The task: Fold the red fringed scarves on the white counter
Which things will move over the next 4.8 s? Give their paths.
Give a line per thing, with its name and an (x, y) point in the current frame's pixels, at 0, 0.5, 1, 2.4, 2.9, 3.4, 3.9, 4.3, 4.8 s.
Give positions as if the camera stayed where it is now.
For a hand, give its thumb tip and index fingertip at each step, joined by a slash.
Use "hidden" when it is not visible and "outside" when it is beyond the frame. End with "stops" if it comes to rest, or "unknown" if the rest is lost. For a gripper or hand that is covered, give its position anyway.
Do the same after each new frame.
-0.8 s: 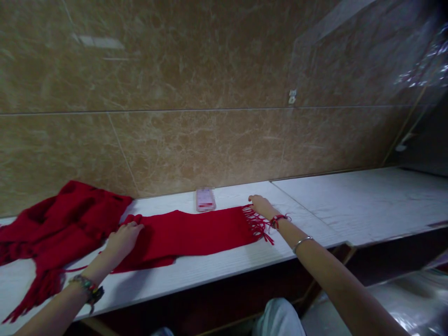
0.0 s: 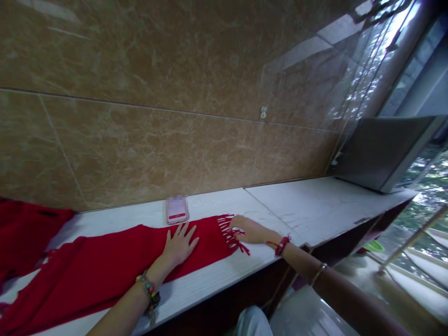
right hand: (238, 233)/(232, 234) (252, 231)/(246, 234) (256, 229)/(254, 231) (222, 220)/(218, 220) (223, 216)/(218, 216) (228, 217)/(225, 213) (232, 227)/(229, 214) (247, 231)/(240, 222) (216, 227)/(213, 218)

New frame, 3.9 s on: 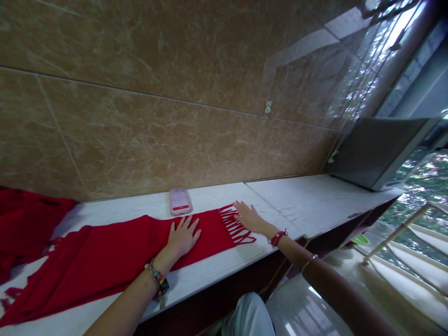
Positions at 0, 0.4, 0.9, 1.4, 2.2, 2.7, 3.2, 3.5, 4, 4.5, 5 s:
red fringed scarf: (131, 251) (130, 250) (129, 251) (133, 250) (159, 248) (158, 249) (158, 250) (182, 244) (187, 240) (185, 243) (178, 239)
right hand: (234, 219)/(231, 207) (248, 223)/(241, 214) (219, 219)/(215, 210) (203, 219)/(200, 208) (204, 222)/(201, 213) (203, 225)/(196, 222) (203, 226)/(196, 225) (204, 226)/(197, 224) (205, 224)/(197, 224) (164, 224)/(169, 223) (184, 201)/(181, 200)

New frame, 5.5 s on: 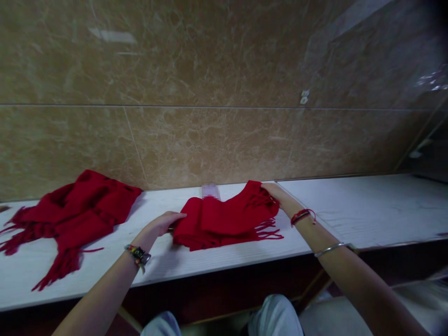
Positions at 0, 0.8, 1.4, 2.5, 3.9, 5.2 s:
red fringed scarf: (221, 220) (194, 231) (197, 229) (179, 230) stops
right hand: (258, 188)/(256, 191) (255, 211)/(253, 215) (256, 210)/(255, 214) (251, 203)/(244, 201) (238, 225)/(231, 218) (255, 230)/(256, 233)

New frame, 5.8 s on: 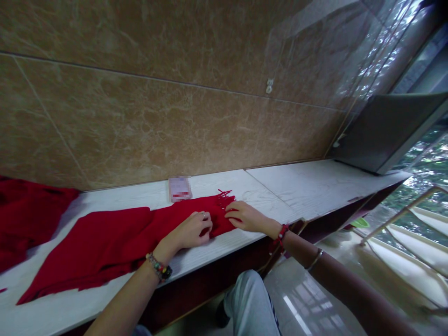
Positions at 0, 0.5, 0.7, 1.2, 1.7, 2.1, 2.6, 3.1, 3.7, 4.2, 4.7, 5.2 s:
left hand: (211, 231)/(210, 233) (211, 228)/(207, 211) (211, 213)/(206, 203) unknown
right hand: (230, 219)/(225, 220) (241, 210)/(238, 211) (234, 201)/(231, 203) (241, 200)/(240, 203) (219, 200)/(217, 203) (226, 195)/(222, 196) (229, 192)/(226, 194) (229, 190)/(226, 192) (231, 188)/(228, 188) (237, 194)/(236, 197) (243, 205)/(241, 208) (232, 204)/(230, 206)

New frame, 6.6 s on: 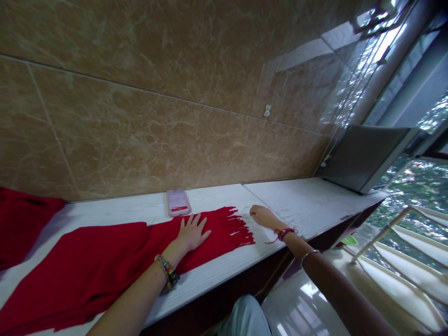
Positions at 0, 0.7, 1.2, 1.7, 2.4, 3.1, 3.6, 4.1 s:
right hand: (252, 215)/(249, 218) (248, 217)/(241, 218) (259, 225)/(254, 228) (249, 223)/(247, 228) (251, 223)/(250, 227) (247, 234)/(240, 238) (258, 230)/(257, 236) (244, 233)/(242, 238)

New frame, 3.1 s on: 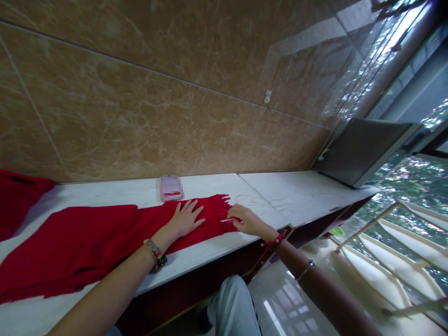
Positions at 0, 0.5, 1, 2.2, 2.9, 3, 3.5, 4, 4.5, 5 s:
right hand: (236, 220)/(230, 223) (247, 216)/(247, 222) (234, 219)/(232, 224) (243, 226)/(243, 232) (252, 221)/(251, 227) (246, 215)/(242, 219) (239, 206)/(238, 210) (227, 204)/(224, 206) (202, 206)/(201, 197) (219, 201)/(216, 192)

